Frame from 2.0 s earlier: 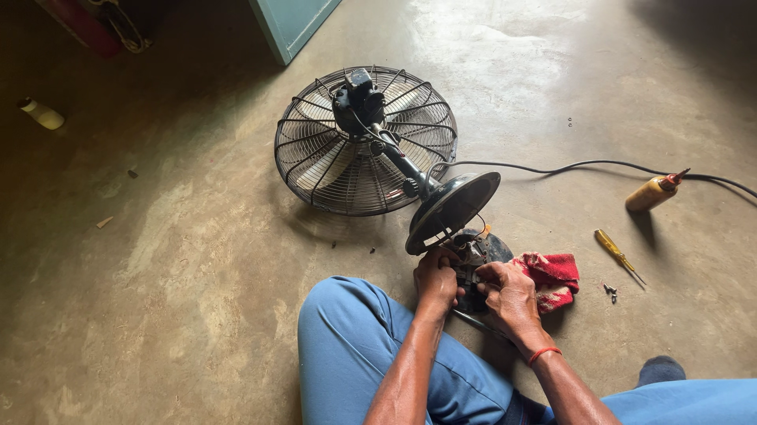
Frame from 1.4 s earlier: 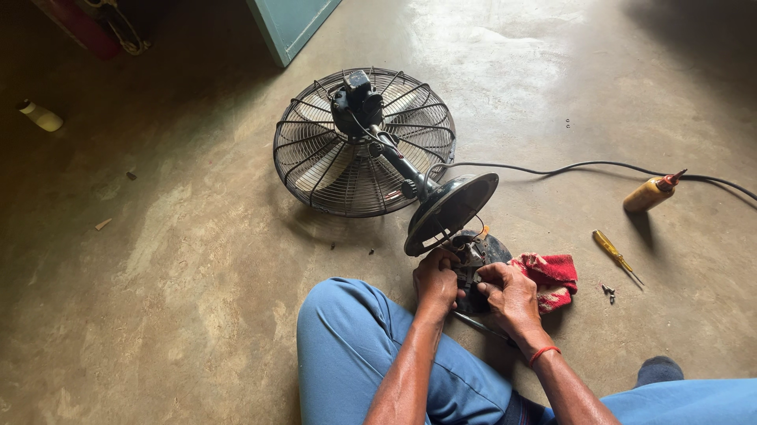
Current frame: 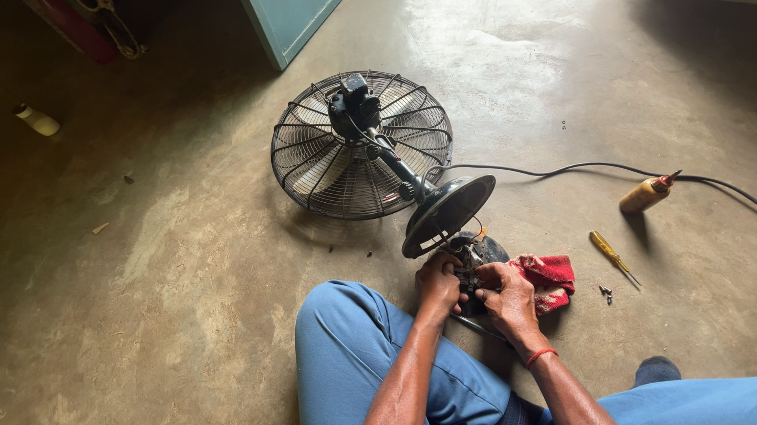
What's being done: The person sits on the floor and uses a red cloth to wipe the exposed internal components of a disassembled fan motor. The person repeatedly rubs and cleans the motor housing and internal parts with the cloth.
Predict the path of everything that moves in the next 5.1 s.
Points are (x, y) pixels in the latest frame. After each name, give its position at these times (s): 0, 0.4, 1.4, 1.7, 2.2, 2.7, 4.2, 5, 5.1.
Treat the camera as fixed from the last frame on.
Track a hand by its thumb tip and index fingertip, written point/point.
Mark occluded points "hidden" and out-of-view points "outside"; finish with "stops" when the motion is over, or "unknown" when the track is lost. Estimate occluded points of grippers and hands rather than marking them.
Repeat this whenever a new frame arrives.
left hand: (450, 262)/(461, 264) (445, 263)/(459, 264) (435, 265)/(454, 262) (437, 267)/(455, 261) (454, 271)/(457, 262) stops

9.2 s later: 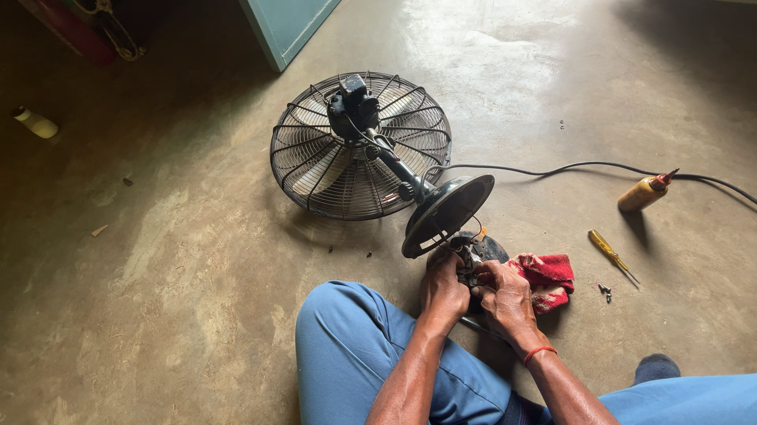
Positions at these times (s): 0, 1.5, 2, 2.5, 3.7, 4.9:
left hand: (456, 282)/(461, 264) (453, 286)/(457, 265) (451, 289)/(457, 266) (451, 289)/(456, 266) (436, 285)/(441, 261) (437, 287)/(435, 279)
right hand: (480, 288)/(479, 269) (481, 289)/(479, 275) (478, 291)/(481, 275) (471, 297)/(478, 268) stops

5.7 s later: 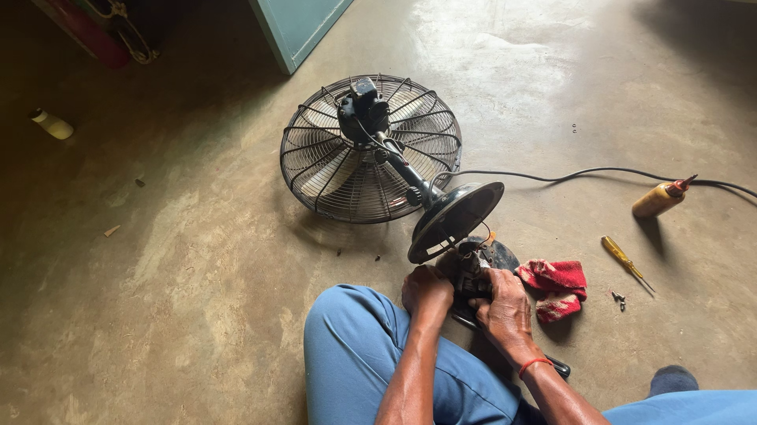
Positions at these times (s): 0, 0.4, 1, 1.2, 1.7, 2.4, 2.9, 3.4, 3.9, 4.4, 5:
left hand: (439, 277)/(439, 280) (446, 281)/(452, 270) (444, 279)/(453, 272) (444, 282)/(453, 270) (445, 281)/(450, 269) (447, 281)/(452, 272) (447, 282)/(451, 273) (444, 280)/(453, 270) (445, 282)/(453, 273) (455, 275)/(457, 269) (460, 274)/(464, 273)
right hand: (476, 301)/(486, 275) (476, 300)/(484, 275) (477, 301)/(485, 275) (477, 302)/(485, 274) (479, 301)/(485, 272) (479, 301)/(484, 270) (480, 300)/(487, 270) (480, 300)/(487, 268) (484, 300)/(488, 268) (495, 292)/(489, 260) (503, 292)/(493, 257)

